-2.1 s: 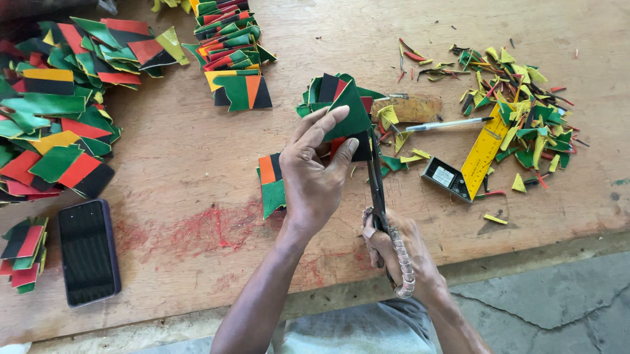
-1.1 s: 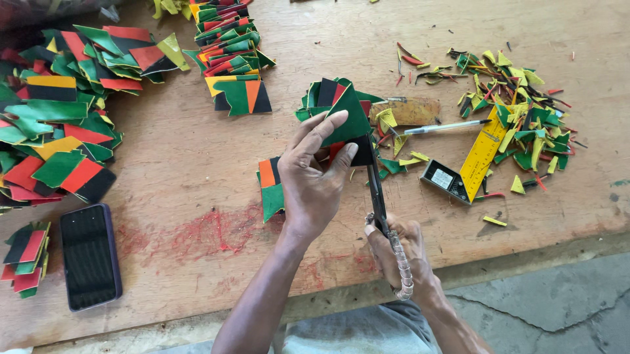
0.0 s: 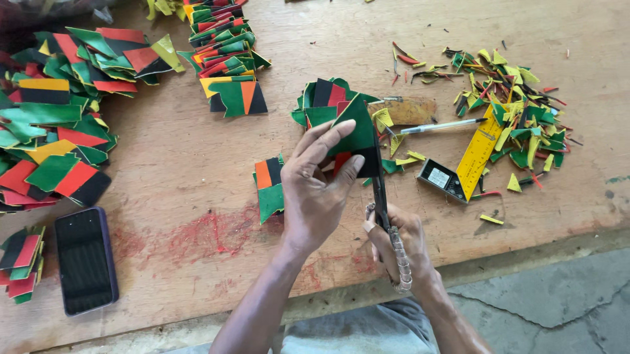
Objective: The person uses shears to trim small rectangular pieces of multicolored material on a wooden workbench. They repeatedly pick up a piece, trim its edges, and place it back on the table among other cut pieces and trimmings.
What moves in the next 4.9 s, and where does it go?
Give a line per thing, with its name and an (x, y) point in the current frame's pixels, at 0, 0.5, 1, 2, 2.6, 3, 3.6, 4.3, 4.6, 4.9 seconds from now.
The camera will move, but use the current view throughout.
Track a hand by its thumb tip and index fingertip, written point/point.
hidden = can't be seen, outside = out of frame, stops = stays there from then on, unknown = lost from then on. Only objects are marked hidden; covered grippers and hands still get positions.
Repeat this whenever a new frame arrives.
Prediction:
pointed green, black and orange-red piece: (356, 138) (359, 146) (357, 158) (364, 169) (359, 140) stops
left hand: (360, 161)/(350, 124) (365, 168)/(357, 129) (364, 160)/(358, 130) (373, 176)/(357, 133) (352, 149)/(328, 123) (359, 152)/(349, 119) (362, 155)/(347, 116) (364, 157)/(350, 117) (365, 157)/(351, 118) (360, 155)/(349, 117)

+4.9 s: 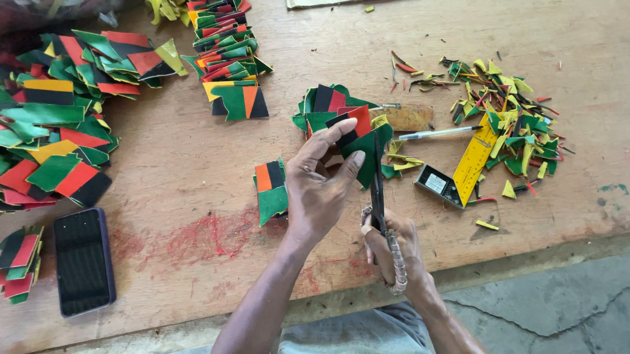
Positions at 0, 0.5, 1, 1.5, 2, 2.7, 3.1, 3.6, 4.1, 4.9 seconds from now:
shears with wrapped handles: (378, 206) (385, 202) (386, 205) (385, 202) (388, 203) (391, 201) (387, 200) stops
pointed green, black and orange-red piece: (361, 142) (370, 148) (367, 152) (368, 152) (370, 155) (307, 157) (275, 185) (281, 189) (267, 176) (281, 182)
left hand: (362, 158)/(353, 120) (372, 165)/(365, 126) (373, 168)/(366, 130) (372, 168)/(363, 129) (375, 173)/(369, 133) (314, 167)/(304, 137) (279, 193)/(265, 165) (276, 182)/(271, 141) (250, 179)/(243, 182) (305, 219)/(292, 162)
right hand: (364, 226)/(364, 233) (370, 221)/(366, 222) (370, 223)/(368, 229) (368, 219)/(371, 221) (371, 217)/(372, 228) (377, 223)/(378, 234) (374, 222)/(375, 233) (373, 223)/(373, 232) (372, 222)/(373, 229) (370, 219)/(372, 227)

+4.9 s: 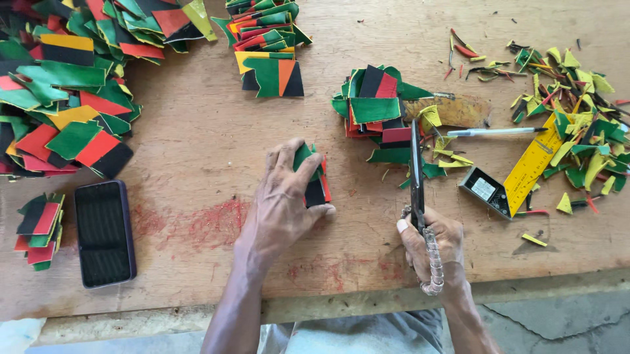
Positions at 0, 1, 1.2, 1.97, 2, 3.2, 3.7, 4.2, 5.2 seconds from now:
shears with wrapped handles: (418, 204) (430, 206) (434, 207) (411, 222) (410, 222) (407, 222) stops
pointed green, black and orange-red piece: (310, 175) (305, 189) stops
maroon, black and green striped piece: (395, 145) (398, 151) (397, 171) (382, 142) (382, 142) (389, 145) stops
left hand: (331, 216)/(323, 154) (376, 169)/(395, 134) (381, 175)/(394, 162) (399, 164)/(393, 136) (400, 163)/(394, 135) (404, 166)/(400, 128) stops
right hand: (399, 221)/(401, 230) (409, 223)/(405, 235) (410, 225)/(406, 233) (394, 244)/(394, 244) (393, 243)/(394, 243) (386, 238)/(391, 241) (389, 231)/(390, 243) stops

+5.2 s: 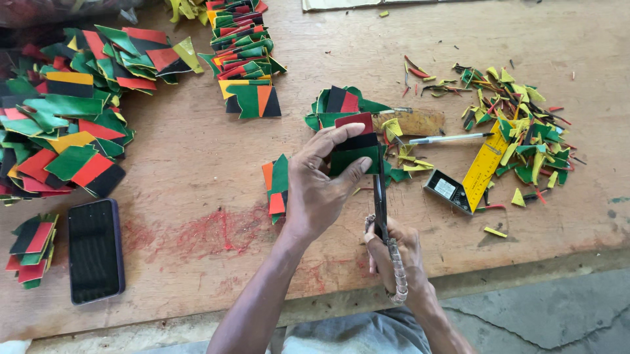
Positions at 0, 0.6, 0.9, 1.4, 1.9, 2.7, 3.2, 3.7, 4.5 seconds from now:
shears with wrapped handles: (381, 216) (385, 209) (384, 209) (384, 212) (387, 209) (386, 208) (387, 210) (385, 210) (394, 207)
maroon, black and green striped piece: (355, 144) (362, 150) (362, 151) (362, 151) (365, 157) (364, 158) (366, 158) (366, 159) (377, 172)
left hand: (370, 163)/(362, 127) (377, 170)/(369, 134) (377, 171)/(370, 134) (374, 166)/(367, 134) (379, 174)/(372, 138) (376, 174)/(372, 140) (377, 174)/(375, 139) (377, 176)/(373, 140) (389, 190)/(386, 150)
right hand: (366, 232)/(365, 239) (371, 225)/(369, 228) (370, 227)/(371, 232) (369, 229)/(368, 237) (369, 228)/(368, 229) (368, 230)/(370, 233) (370, 230)/(372, 236) (372, 224)/(373, 239) (377, 219)/(373, 228)

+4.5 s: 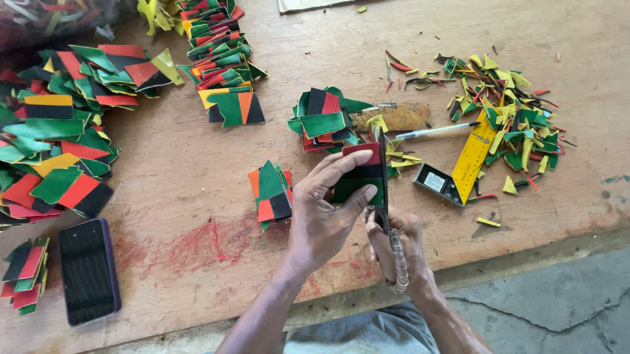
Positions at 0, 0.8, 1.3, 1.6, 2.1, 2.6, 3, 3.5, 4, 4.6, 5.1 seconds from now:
maroon, black and green striped piece: (361, 174) (354, 172) (353, 149) (350, 149) (351, 155) (353, 157) (355, 158) (353, 158) (354, 158) (358, 168) (360, 168)
left hand: (375, 192)/(369, 151) (353, 171)/(345, 155) (349, 164)/(340, 128) (353, 162)/(345, 130) (354, 166)/(347, 137) (354, 166)/(349, 137) (357, 169)/(353, 140) (356, 168)/(351, 139) (357, 169)/(353, 140) (363, 172)/(360, 146) (365, 173)/(362, 146)
right hand: (368, 220)/(365, 229) (371, 234)/(373, 240) (364, 239)/(365, 245) (363, 237)/(363, 241) (362, 229)/(364, 232) (361, 225)/(365, 233) (362, 224)/(363, 228) (363, 225)/(364, 231) (366, 224)/(365, 234) (363, 219)/(363, 228) (365, 220)/(361, 228)

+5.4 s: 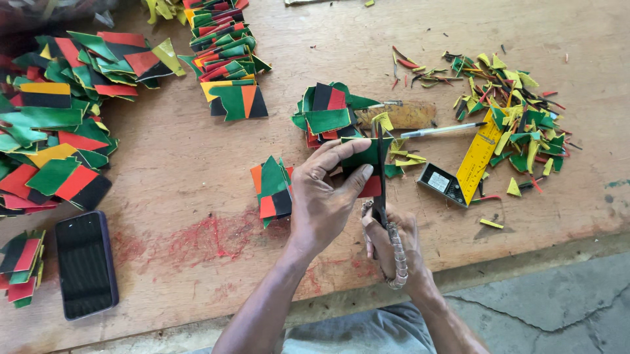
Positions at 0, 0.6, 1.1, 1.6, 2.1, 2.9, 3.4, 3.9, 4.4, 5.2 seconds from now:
shears with wrapped handles: (380, 202) (385, 200) (390, 198) (396, 201) (399, 200) (404, 202) (415, 220) (405, 219) stops
maroon, black and green striped piece: (363, 167) (367, 174) (308, 175) (285, 192) (274, 186) stops
black, red and green patchwork piece: (330, 97) (330, 97) (330, 97) (330, 97) (330, 97) (359, 135) (361, 136) (365, 128) (371, 111) (370, 112)
small stack of multicolored pieces: (327, 122) (327, 122) (327, 122) (327, 122) (327, 122) (361, 161) (369, 170) stops
left hand: (370, 171)/(367, 143) (377, 178)/(375, 150) (315, 173)/(303, 140) (314, 235)/(299, 161) (358, 142)/(318, 78) (353, 167)/(345, 113) (340, 130)/(327, 117) (349, 123)/(351, 99) (362, 103)/(361, 98) (365, 123)/(345, 88)
right hand: (365, 216)/(363, 226) (371, 217)/(369, 224) (375, 215)/(376, 229) (380, 217)/(375, 225) (385, 217)/(383, 232) (387, 216)/(384, 229) (398, 245)/(398, 247) (389, 245)/(393, 250) stops

